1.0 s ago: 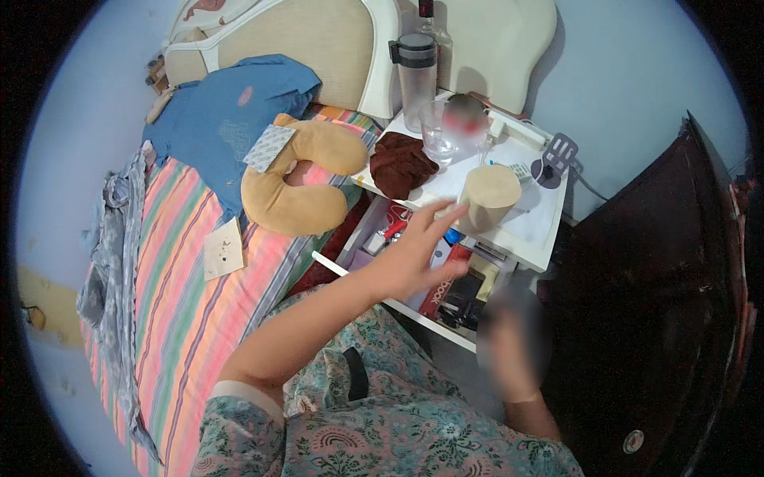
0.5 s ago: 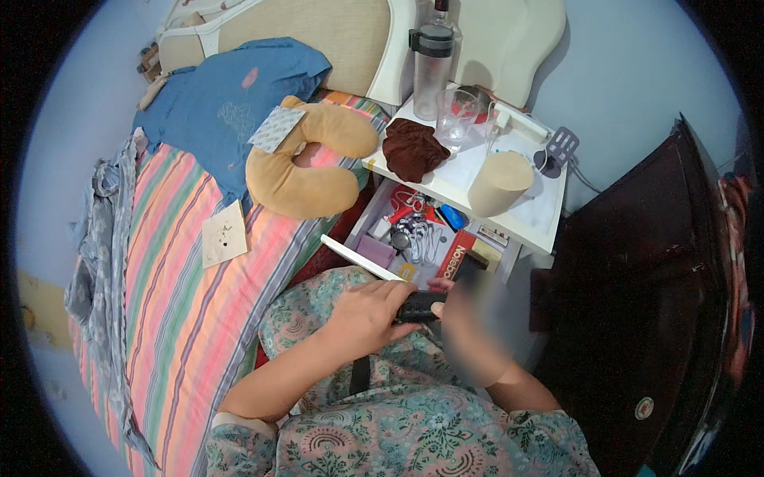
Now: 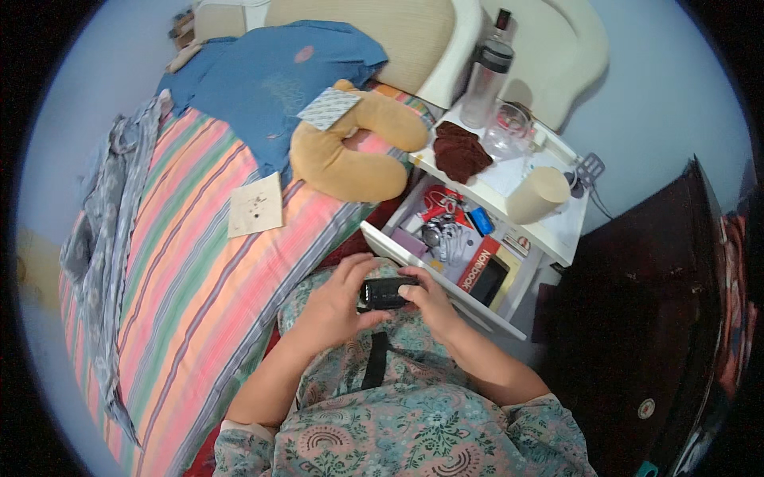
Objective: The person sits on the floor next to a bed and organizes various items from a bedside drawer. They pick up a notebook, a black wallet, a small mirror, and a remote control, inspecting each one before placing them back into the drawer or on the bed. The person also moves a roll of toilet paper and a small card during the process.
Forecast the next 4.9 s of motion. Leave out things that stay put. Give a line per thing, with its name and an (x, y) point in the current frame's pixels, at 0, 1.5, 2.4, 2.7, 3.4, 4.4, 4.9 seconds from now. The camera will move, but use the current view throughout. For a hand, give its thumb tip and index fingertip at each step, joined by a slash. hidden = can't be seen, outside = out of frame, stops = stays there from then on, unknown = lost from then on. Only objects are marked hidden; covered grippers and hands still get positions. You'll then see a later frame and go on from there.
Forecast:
black wallet-like case: (387, 293) (506, 294) (508, 286) (500, 277) (474, 279) (487, 246) (476, 232)
white nightstand drawer: (449, 260) (474, 237) (473, 245) (460, 250) (466, 240) (457, 246) (459, 254)
left hand: (386, 316)/(376, 263) (461, 235)/(464, 235) (452, 250)/(463, 235) (436, 266)/(447, 255) (445, 293)/(460, 256) (432, 266)/(432, 248) (460, 217)/(451, 214)
right hand: (399, 287)/(399, 272) (524, 301)/(515, 284) (535, 290)/(518, 289) (527, 281)/(507, 282) (479, 308)/(490, 265) (492, 256)/(495, 247) (493, 251)/(489, 234)

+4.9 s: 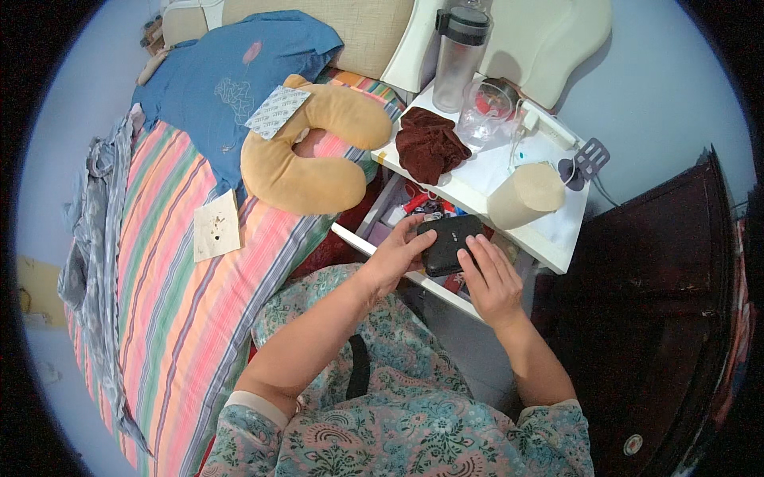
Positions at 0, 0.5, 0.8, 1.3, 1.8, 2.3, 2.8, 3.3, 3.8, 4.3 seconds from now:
black wallet-like case: (450, 244) (459, 249) (454, 250) (437, 233) (434, 236) (432, 233) (451, 221) hidden hidden hidden
white nightstand drawer: (432, 268) (432, 268) (428, 259) (426, 261) (430, 263) (427, 263) (442, 258) (445, 235) (435, 235) (435, 235)
left hand: (431, 227)/(425, 219) (428, 249)/(420, 219) (404, 270)/(401, 256) (405, 271)/(403, 259) (404, 270)/(402, 258) (403, 273)/(402, 257) (415, 249)/(406, 219) (347, 266)/(341, 240) (200, 260)/(195, 254) (210, 236)/(213, 233)
right hand: (470, 267)/(464, 248) (457, 281)/(484, 234) (453, 276)/(479, 236) (436, 259)/(463, 221) (437, 265)/(454, 219) (435, 261)/(457, 209) (443, 314)/(443, 286) (487, 249)/(483, 241) (432, 251)/(432, 233) (259, 217)/(265, 216)

